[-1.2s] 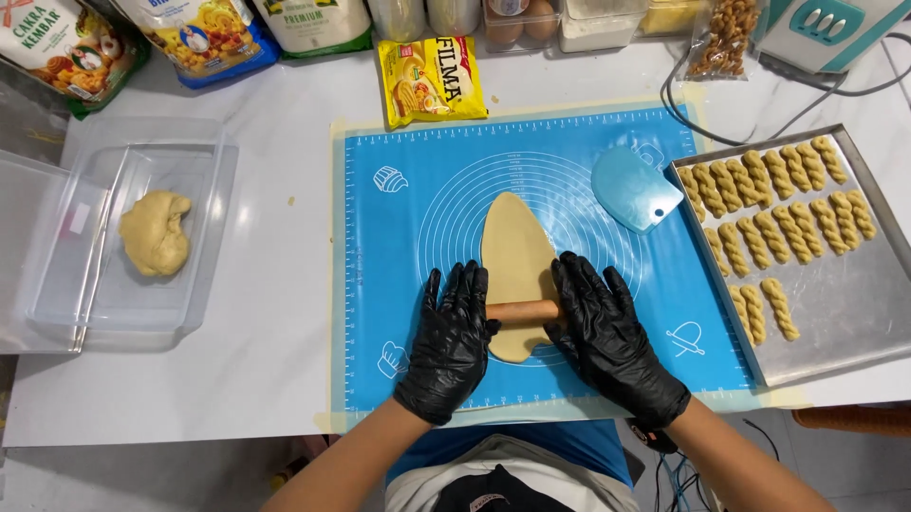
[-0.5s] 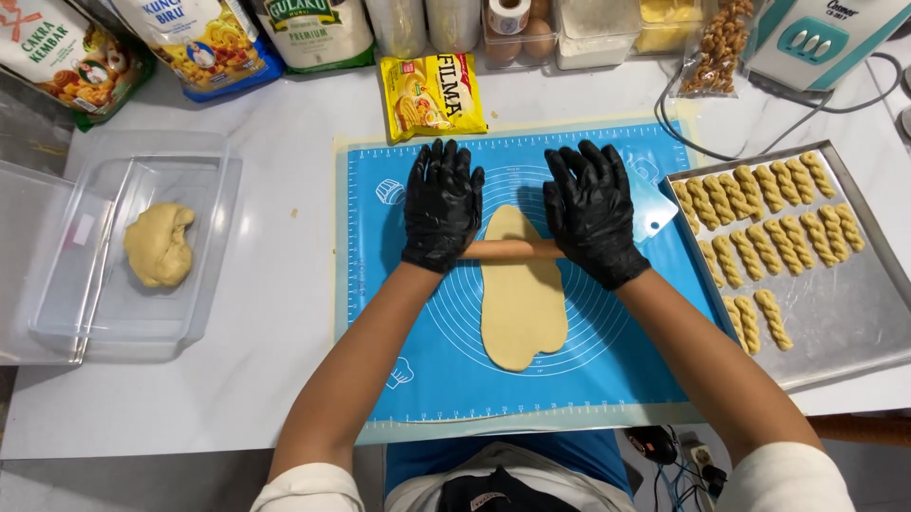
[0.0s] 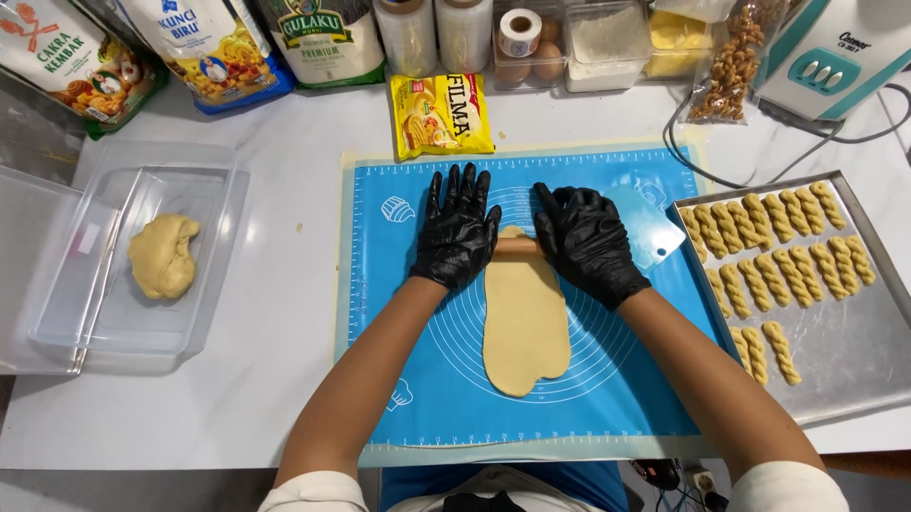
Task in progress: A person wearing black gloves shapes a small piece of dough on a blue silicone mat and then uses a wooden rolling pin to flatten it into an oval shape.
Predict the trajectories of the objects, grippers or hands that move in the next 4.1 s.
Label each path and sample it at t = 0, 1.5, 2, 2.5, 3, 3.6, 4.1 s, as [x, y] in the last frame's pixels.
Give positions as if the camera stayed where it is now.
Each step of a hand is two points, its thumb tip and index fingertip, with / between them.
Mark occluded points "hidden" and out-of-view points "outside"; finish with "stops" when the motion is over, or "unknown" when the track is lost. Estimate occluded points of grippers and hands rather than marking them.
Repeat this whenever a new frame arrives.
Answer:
wooden rolling pin: [520, 246] [538, 340] [544, 390] [539, 403] [526, 327] [521, 251] [520, 244]
left hand: [497, 211]/[485, 171] [512, 353]/[503, 306] [489, 404]/[508, 380] [505, 370]/[475, 344] [508, 330]/[485, 279] [492, 178]/[474, 142] [510, 225]/[500, 181]
right hand: [542, 225]/[539, 188] [568, 328]/[574, 285] [610, 411]/[590, 378] [588, 420]/[575, 387] [550, 343]/[553, 287] [542, 177]/[541, 140] [542, 233]/[541, 191]

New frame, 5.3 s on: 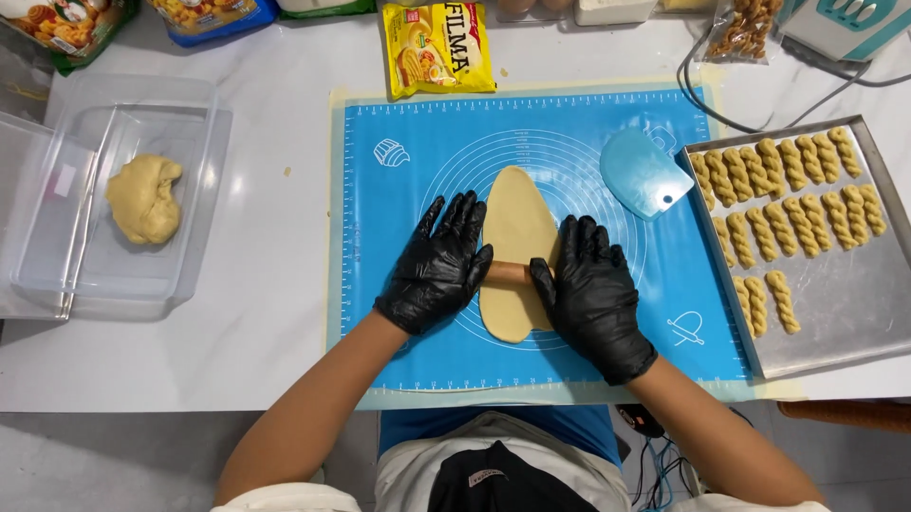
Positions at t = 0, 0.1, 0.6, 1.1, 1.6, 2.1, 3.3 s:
wooden rolling pin: [510, 273] [510, 283] [507, 330] [516, 340] [526, 275] [513, 217] [516, 194]
left hand: [492, 252]/[488, 202] [487, 267]/[484, 219] [453, 333]/[467, 290] [446, 345]/[465, 311] [502, 264]/[485, 206] [479, 134]/[462, 97] [503, 154]/[482, 101]
right hand: [533, 267]/[569, 215] [531, 281]/[567, 234] [562, 343]/[557, 308] [588, 343]/[560, 311] [544, 280]/[563, 218] [551, 147]/[560, 101] [538, 164]/[538, 134]

